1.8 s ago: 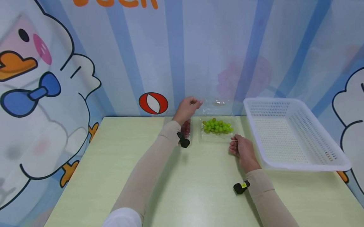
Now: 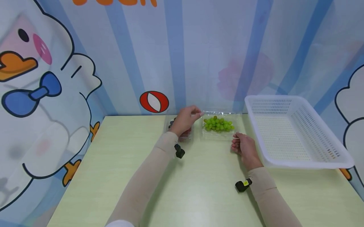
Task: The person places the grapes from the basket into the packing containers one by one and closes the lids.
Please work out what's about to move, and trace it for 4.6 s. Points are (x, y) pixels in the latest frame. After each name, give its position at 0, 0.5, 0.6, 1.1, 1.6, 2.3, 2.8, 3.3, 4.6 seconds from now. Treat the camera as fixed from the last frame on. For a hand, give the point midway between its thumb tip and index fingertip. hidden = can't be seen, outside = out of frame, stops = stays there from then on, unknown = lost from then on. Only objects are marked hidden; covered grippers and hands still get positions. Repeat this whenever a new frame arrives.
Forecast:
left hand: (201, 115) (201, 118) (201, 119) (201, 122) (201, 124) (201, 127) (201, 127) stops

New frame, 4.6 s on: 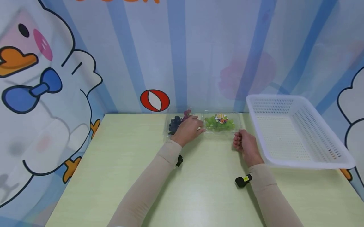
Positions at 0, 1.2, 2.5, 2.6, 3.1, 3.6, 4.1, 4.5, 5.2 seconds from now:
right hand: (232, 131) (232, 131) (232, 131) (232, 131) (232, 131) (225, 133) (213, 132) (208, 131) (200, 130)

